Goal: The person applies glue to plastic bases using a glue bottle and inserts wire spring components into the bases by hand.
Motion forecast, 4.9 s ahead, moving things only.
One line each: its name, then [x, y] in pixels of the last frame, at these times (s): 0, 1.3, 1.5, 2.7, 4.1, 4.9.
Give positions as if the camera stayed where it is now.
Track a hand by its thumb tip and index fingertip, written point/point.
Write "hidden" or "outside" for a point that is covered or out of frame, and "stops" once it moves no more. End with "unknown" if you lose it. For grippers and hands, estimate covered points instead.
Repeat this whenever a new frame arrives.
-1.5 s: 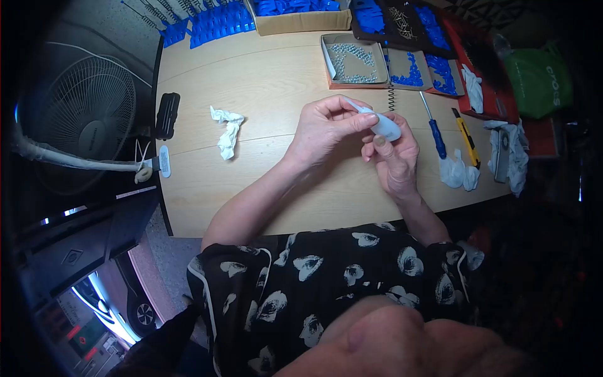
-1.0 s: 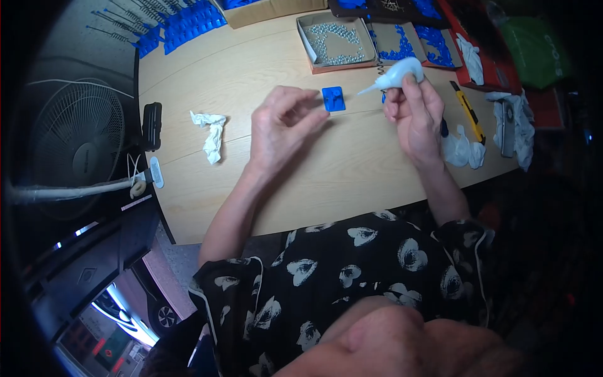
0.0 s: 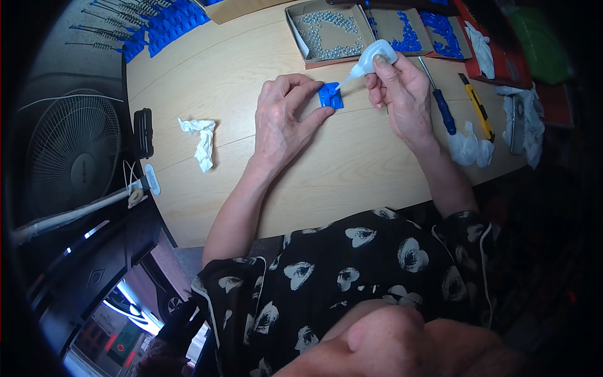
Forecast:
small white glue bottle: [374, 57] [369, 64] [369, 64] [496, 73] [469, 68] [469, 68]
wire spring rod with blue tips: [389, 71] [389, 71] [389, 71] [389, 71] [385, 68] [351, 101]
left hand: [328, 113]/[320, 86] [330, 113]/[318, 87] [330, 113]/[318, 87] [329, 112]/[320, 88] [325, 113]/[318, 88] [349, 134]/[343, 121]
right hand: [381, 59]/[367, 64] [366, 71]/[363, 63] [366, 71]/[362, 64] [494, 79]/[495, 56] [378, 76]/[380, 78] [351, 104]/[355, 103]

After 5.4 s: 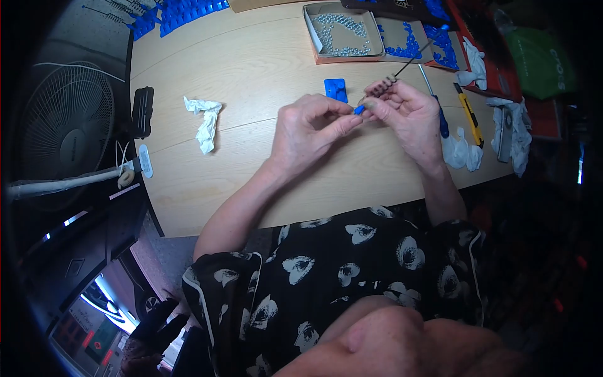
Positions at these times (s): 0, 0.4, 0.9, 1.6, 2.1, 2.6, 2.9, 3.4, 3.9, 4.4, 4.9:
wire spring rod with blue tips: [383, 86] [384, 57] [376, 57] [365, 63] [356, 68] [365, 64] [367, 64] [367, 63] stops
left hand: [349, 119]/[346, 110] [335, 101]/[330, 81] stops
right hand: [370, 102]/[366, 90] [368, 69]/[366, 57] [360, 70]/[361, 62] [353, 77]/[356, 66] [348, 83]/[352, 67] [352, 77]/[356, 66] [353, 78]/[358, 66] stops

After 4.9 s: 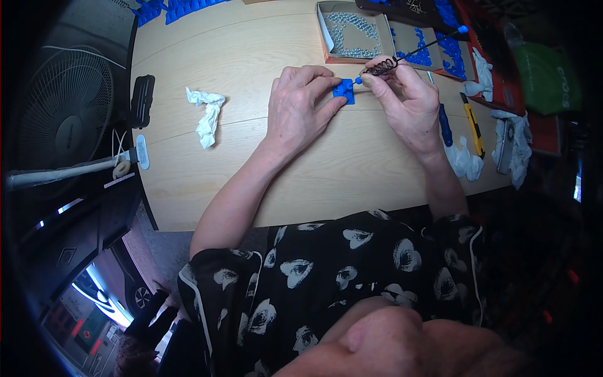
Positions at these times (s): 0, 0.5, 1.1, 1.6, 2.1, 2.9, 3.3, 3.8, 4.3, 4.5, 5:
blue square plastic base: [344, 91] [344, 92] [345, 93] [344, 93] [345, 93] [346, 93] [340, 98] [328, 81] [313, 23] [319, 21] [344, 21]
wire spring rod with blue tips: [383, 67] [376, 69] [372, 68] [369, 73] [366, 69] [369, 72] [389, 37] outside outside outside outside
left hand: [341, 101]/[336, 84] [341, 101]/[337, 85] [341, 101]/[335, 85] [342, 101]/[336, 85] [342, 101]/[335, 87] [344, 102]/[335, 86] [346, 109]/[345, 78] [313, 81]/[324, 63] [322, 42]/[312, 8] [327, 34]/[314, 3] [349, 38]/[338, 6]
right hand: [365, 79]/[371, 70] [363, 81]/[370, 68] [361, 83]/[367, 72] [358, 85]/[363, 74] [360, 82]/[362, 70] [359, 84]/[366, 75] [374, 51]/[374, 51] outside/[350, 3] outside outside outside

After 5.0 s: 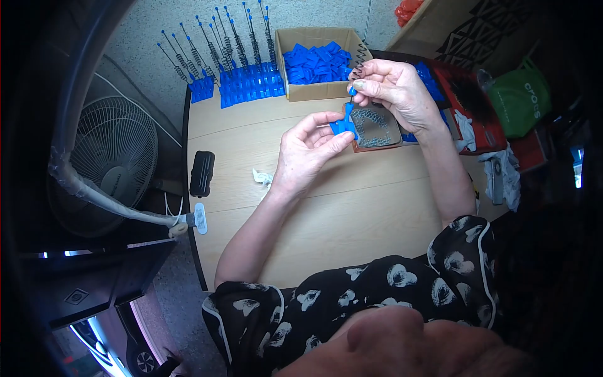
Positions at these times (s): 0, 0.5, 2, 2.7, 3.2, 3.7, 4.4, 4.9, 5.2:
blue square plastic base: [345, 128] [356, 132] [373, 142] [376, 143] [376, 143] [377, 143] [374, 171] stops
wire spring rod with blue tips: [360, 58] [375, 61] [392, 70] [396, 70] [395, 71] [399, 74] [384, 137] [381, 151] [379, 150]
left hand: [348, 138]/[341, 118] [361, 142]/[352, 122] [377, 151]/[369, 128] [381, 154]/[372, 129] [381, 153]/[372, 130] [382, 152]/[372, 129] [375, 169]/[372, 161] [373, 171]/[369, 165] [372, 171]/[367, 166]
right hand: [358, 84]/[352, 78] [373, 89]/[362, 91] [388, 107]/[381, 109] [391, 109]/[383, 109] [390, 111]/[383, 110] [390, 114]/[387, 115] [383, 162]/[384, 158] [380, 167]/[383, 163] [379, 168]/[382, 164]

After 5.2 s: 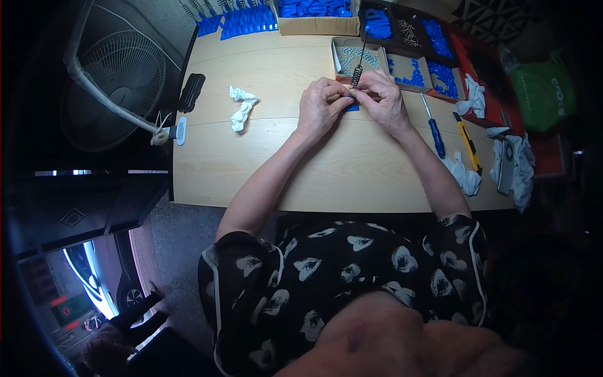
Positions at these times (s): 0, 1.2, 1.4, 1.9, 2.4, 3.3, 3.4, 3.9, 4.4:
blue square plastic base: [351, 106] [345, 100] [344, 99] [344, 99] [342, 99] [337, 100] [337, 100] [340, 100] [343, 100]
left hand: [350, 101]/[345, 95] [338, 99]/[329, 101] [338, 101]/[329, 102] stops

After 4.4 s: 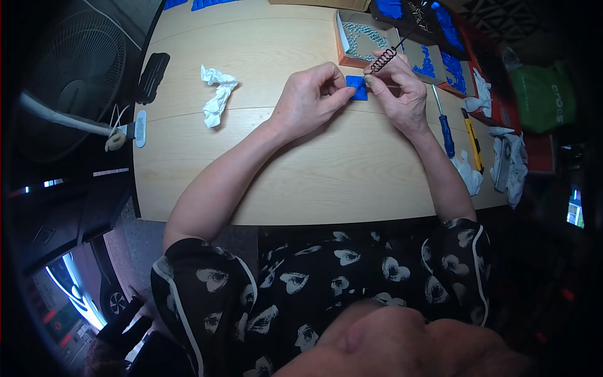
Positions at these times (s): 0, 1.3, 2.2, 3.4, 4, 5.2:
left hand: [352, 93]/[339, 93] [353, 93]/[352, 80] stops

